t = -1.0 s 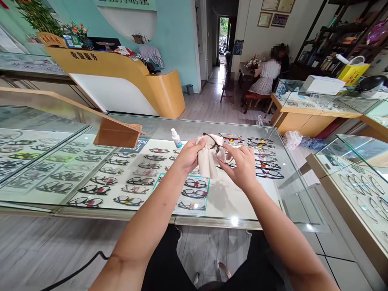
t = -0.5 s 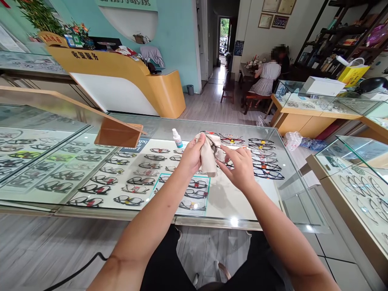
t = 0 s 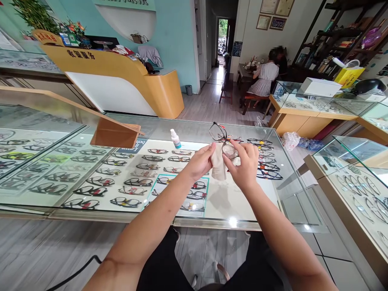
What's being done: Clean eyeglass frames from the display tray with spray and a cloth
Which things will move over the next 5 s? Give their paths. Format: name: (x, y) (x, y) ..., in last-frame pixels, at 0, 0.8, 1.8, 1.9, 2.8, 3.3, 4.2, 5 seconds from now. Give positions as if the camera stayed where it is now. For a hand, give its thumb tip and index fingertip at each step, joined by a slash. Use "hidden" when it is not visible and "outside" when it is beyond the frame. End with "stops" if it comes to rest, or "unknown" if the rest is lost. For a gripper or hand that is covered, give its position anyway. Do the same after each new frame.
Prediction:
thin dark eyeglasses with red tag: (224, 141) (221, 142) (217, 141) (218, 141) (225, 143) (231, 144) stops
beige cleaning cloth: (218, 162) (219, 164) (211, 165) (211, 165) (216, 167) (215, 168) (219, 168) (223, 170)
left hand: (217, 142)/(224, 147) (223, 151)/(226, 158) (223, 153)/(224, 154) (223, 157)/(225, 155) (222, 147)/(220, 161) (229, 160)/(227, 159) (233, 168)/(229, 163) (233, 156)/(229, 157)
right hand: (225, 153)/(230, 141) (223, 156)/(226, 142) (220, 160)/(219, 143) (220, 160)/(219, 143) (229, 152)/(223, 147) (231, 150)/(230, 158) (231, 149)/(228, 152) (232, 149)/(235, 157)

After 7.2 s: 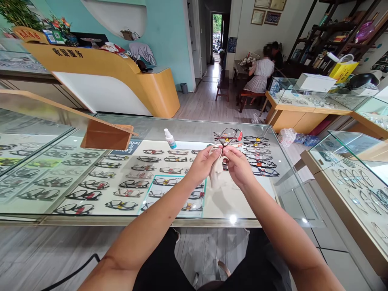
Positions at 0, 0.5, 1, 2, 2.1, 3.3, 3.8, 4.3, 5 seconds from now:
thin dark eyeglasses with red tag: (226, 142) (228, 144) (226, 145) (228, 144) (228, 144) (227, 157) (225, 157) (219, 127) (227, 74)
beige cleaning cloth: (215, 167) (218, 165) (212, 168) (219, 165) (218, 166) (171, 162) stops
left hand: (224, 150)/(224, 151) (226, 159)/(230, 152) (220, 148)/(222, 155) (225, 156)/(228, 152) (227, 160)/(229, 152) (219, 159)/(210, 128) (222, 161)/(216, 138) (212, 132)/(193, 110) (221, 89)/(180, 49)
right hand: (224, 150)/(223, 152) (230, 146)/(227, 145) (225, 149)/(224, 150) (229, 145)/(228, 147) (230, 145)/(228, 146) (231, 150)/(229, 156) (233, 145)/(229, 157) (227, 141)/(249, 118) (241, 94)/(268, 59)

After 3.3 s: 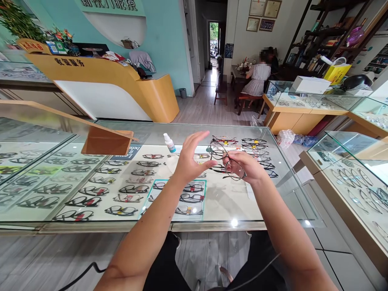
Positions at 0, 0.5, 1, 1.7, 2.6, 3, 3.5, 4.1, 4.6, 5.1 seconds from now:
thin dark eyeglasses with red tag: (226, 159) (224, 159) (216, 130) (222, 82) (222, 83) (222, 86) (226, 86) stops
left hand: (217, 161)/(208, 132) (220, 164)/(214, 142) (210, 136)/(192, 115) (216, 95)/(178, 61) (222, 97)/(185, 63) (224, 99)/(186, 66) (223, 98)/(190, 71) (225, 97)/(196, 78) (224, 99)/(195, 78) (223, 99)/(186, 68)
right hand: (229, 152)/(227, 159) (231, 148)/(227, 159) (224, 144)/(245, 121) (235, 99)/(258, 68) (238, 102)/(260, 66) (237, 102)/(250, 78) (239, 101)/(256, 77) (241, 101)/(263, 70) (240, 101)/(261, 72) (242, 102)/(264, 63)

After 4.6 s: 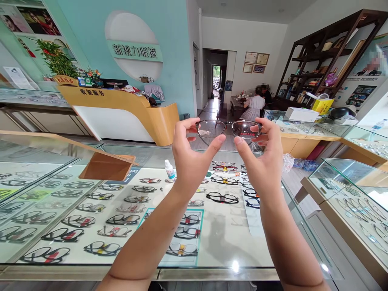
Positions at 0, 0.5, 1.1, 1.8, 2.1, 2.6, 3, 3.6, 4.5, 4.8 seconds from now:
thin dark eyeglasses with red tag: (229, 129) (227, 128) (220, 165) (219, 170) (219, 170) (220, 171) (220, 171) (222, 173) (224, 180) (224, 179)
left hand: (224, 137)/(200, 121) (224, 139)/(194, 116) (215, 171)/(198, 157) (217, 180)/(202, 161) (217, 179)/(203, 161) (218, 179)/(203, 162) (218, 179)/(203, 162) (220, 181)/(210, 163) (224, 189)/(218, 171) (224, 187)/(215, 171)
right hand: (238, 140)/(254, 118) (239, 142)/(256, 114) (240, 170)/(245, 156) (242, 172)/(240, 167) (242, 172)/(239, 167) (243, 171)/(240, 167) (243, 171)/(240, 167) (241, 173)/(238, 170) (230, 182)/(229, 184) (230, 181)/(229, 183)

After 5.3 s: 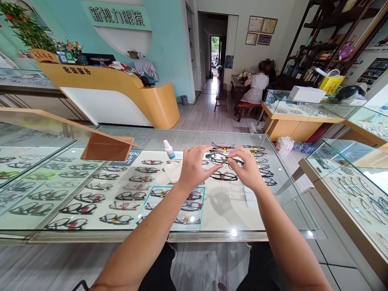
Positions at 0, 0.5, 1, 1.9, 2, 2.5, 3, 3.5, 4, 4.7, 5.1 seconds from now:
thin dark eyeglasses with red tag: (222, 158) (222, 158) (219, 157) (217, 153) (218, 155) (220, 167) (226, 170) stops
black eyeglasses with yellow tag: (226, 161) (226, 161) (226, 161) (226, 161) (226, 161) (226, 161) (226, 161) (226, 161) (231, 161) (232, 157) (224, 151)
left hand: (223, 166)/(214, 149) (222, 165)/(215, 148) (222, 166)/(215, 145) (219, 158)/(218, 159) (217, 157)/(216, 158) (219, 160)/(221, 160) (222, 165)/(223, 168) (225, 166)/(224, 168) (224, 158)/(224, 160) (226, 157)/(227, 159) (222, 152)/(220, 154)
right hand: (228, 159)/(227, 160) (227, 159)/(226, 161) (226, 160)/(225, 161) (221, 163)/(217, 161) (222, 163)/(218, 164) (249, 149)/(247, 149) (243, 150)/(241, 151) (238, 152)/(236, 153) (244, 149)/(242, 151) (252, 148)/(249, 147) (246, 146)/(244, 148)

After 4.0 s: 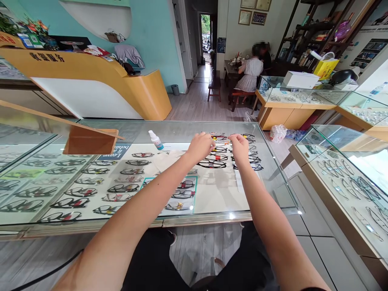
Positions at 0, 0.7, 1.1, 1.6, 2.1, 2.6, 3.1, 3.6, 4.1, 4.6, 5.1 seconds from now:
black eyeglasses with yellow tag: (218, 150) (219, 146) (208, 140) (205, 144) (207, 146) (207, 147) (208, 147) (206, 143) (205, 143) (209, 145) (196, 133)
left hand: (212, 147)/(213, 149) (214, 146)/(215, 148) (207, 140)/(206, 143) (203, 145)/(203, 148) (205, 147)/(205, 148) (207, 147)/(206, 150) (209, 149)/(208, 150) (206, 146)/(205, 148) (205, 145)/(204, 147) (208, 147)/(208, 149) (192, 137)/(192, 138)
right hand: (230, 137)/(228, 139) (238, 135)/(235, 135) (232, 134)/(231, 136) (214, 148)/(213, 149) (209, 148)/(211, 150) (208, 149)/(212, 152) (210, 150)/(214, 152) (222, 141)/(219, 141) (213, 144)/(214, 144) (212, 144)/(214, 148) (220, 142)/(222, 146)

